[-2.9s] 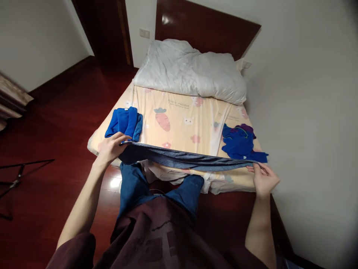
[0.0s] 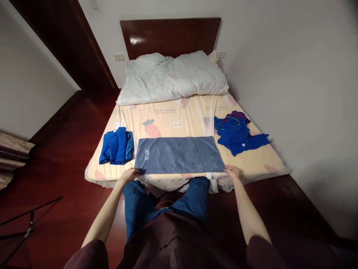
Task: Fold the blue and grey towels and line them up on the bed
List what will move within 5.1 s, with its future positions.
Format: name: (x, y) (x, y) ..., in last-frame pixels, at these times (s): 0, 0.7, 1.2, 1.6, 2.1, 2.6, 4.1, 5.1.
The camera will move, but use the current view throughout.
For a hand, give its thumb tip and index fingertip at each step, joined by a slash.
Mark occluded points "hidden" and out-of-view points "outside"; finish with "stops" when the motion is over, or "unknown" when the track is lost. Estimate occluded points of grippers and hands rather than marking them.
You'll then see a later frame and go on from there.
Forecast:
left hand: (139, 173)/(141, 174) (141, 139)/(141, 138) (142, 134)/(141, 135) (152, 138)/(152, 134) (161, 142)/(157, 137) (154, 139)/(149, 134) (148, 165)/(143, 158) (147, 165)/(143, 159)
right hand: (223, 165)/(227, 167) (213, 140)/(213, 138) (213, 133)/(214, 136) (198, 134)/(199, 131) (192, 142)/(194, 137) (207, 139)/(211, 135) (222, 162)/(223, 163) (225, 162)/(226, 162)

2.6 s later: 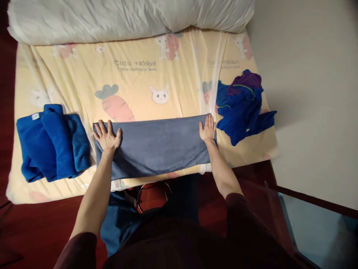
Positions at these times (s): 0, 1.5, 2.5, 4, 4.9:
grey towel: (157, 146) (160, 152) (162, 153) (157, 149) (159, 146)
left hand: (121, 130)/(109, 121) (115, 180)/(107, 168) (115, 178)/(106, 168) (116, 150)/(107, 140) (116, 133)/(104, 125)
right hand: (202, 123)/(208, 116) (218, 158)/(219, 157) (222, 159)/(223, 158) (194, 136)/(200, 128) (198, 123)/(206, 116)

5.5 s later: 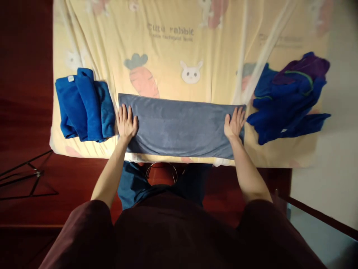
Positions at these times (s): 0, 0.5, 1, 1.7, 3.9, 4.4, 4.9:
grey towel: (181, 129) (180, 126) (180, 129) (178, 135) stops
left hand: (136, 118)/(130, 107) (132, 136)/(128, 124) (130, 136)/(126, 124) (132, 171)/(131, 161) (181, 106)/(179, 109) (184, 98)/(179, 103) (183, 92)/(179, 94)
right hand: (229, 117)/(236, 109) (227, 143)/(234, 134) (226, 143)/(234, 134) (188, 167)/(190, 160) (173, 157)/(167, 151) (175, 156)/(169, 155) (175, 163)/(167, 163)

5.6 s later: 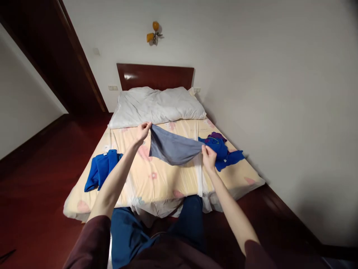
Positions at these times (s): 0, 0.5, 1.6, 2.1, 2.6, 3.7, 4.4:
grey towel: (175, 148) (160, 142) (162, 166) (162, 159) (160, 176) (161, 178) (162, 179)
left hand: (151, 122)/(151, 127) (127, 119)/(125, 120) (140, 143)/(137, 142) (137, 175)/(138, 170) (140, 191)/(140, 194) (143, 176)/(142, 179) (146, 158)/(146, 159)
right hand: (203, 146)/(205, 154) (191, 121)/(194, 120) (186, 140)/(189, 142) (186, 170)/(186, 169) (182, 189)/(184, 191) (176, 174)/(177, 176) (177, 159)/(177, 162)

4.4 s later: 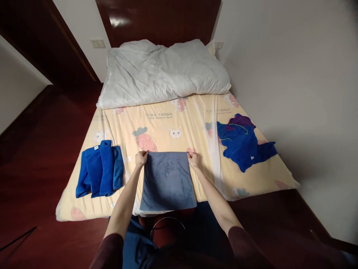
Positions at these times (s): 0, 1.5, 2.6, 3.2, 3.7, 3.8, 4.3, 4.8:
left hand: (147, 153)/(148, 153) (159, 157)/(156, 149) (162, 185)/(160, 173) (140, 210)/(135, 198) (147, 208)/(152, 198) (146, 207)/(153, 197) (142, 209)/(150, 201) (143, 205)/(147, 201)
right hand: (188, 154)/(186, 156) (170, 156)/(172, 149) (168, 180)/(168, 169) (204, 199)/(206, 188) (192, 201)/(186, 194) (190, 201)/(184, 194) (197, 203)/(190, 195) (199, 200)/(192, 193)

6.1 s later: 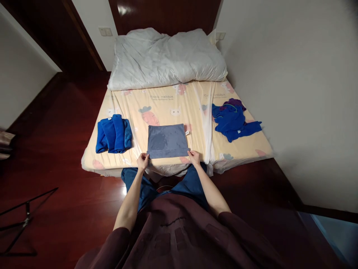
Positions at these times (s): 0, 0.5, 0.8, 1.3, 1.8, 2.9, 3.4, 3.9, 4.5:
left hand: (149, 154)/(147, 155) (154, 161)/(157, 155) (152, 160)/(156, 152) (152, 158)/(156, 151) (147, 167)/(154, 160) (146, 156)/(146, 159) (147, 156)/(146, 159) (153, 163)/(156, 158) (150, 161)/(155, 152)
right hand: (188, 150)/(188, 153) (184, 159)/(180, 154) (182, 157)/(180, 152) (184, 155)/(180, 149) (190, 164)/(184, 159) (190, 154)/(190, 158) (188, 153)/(190, 158) (182, 160)/(179, 154) (186, 159)/(182, 151)

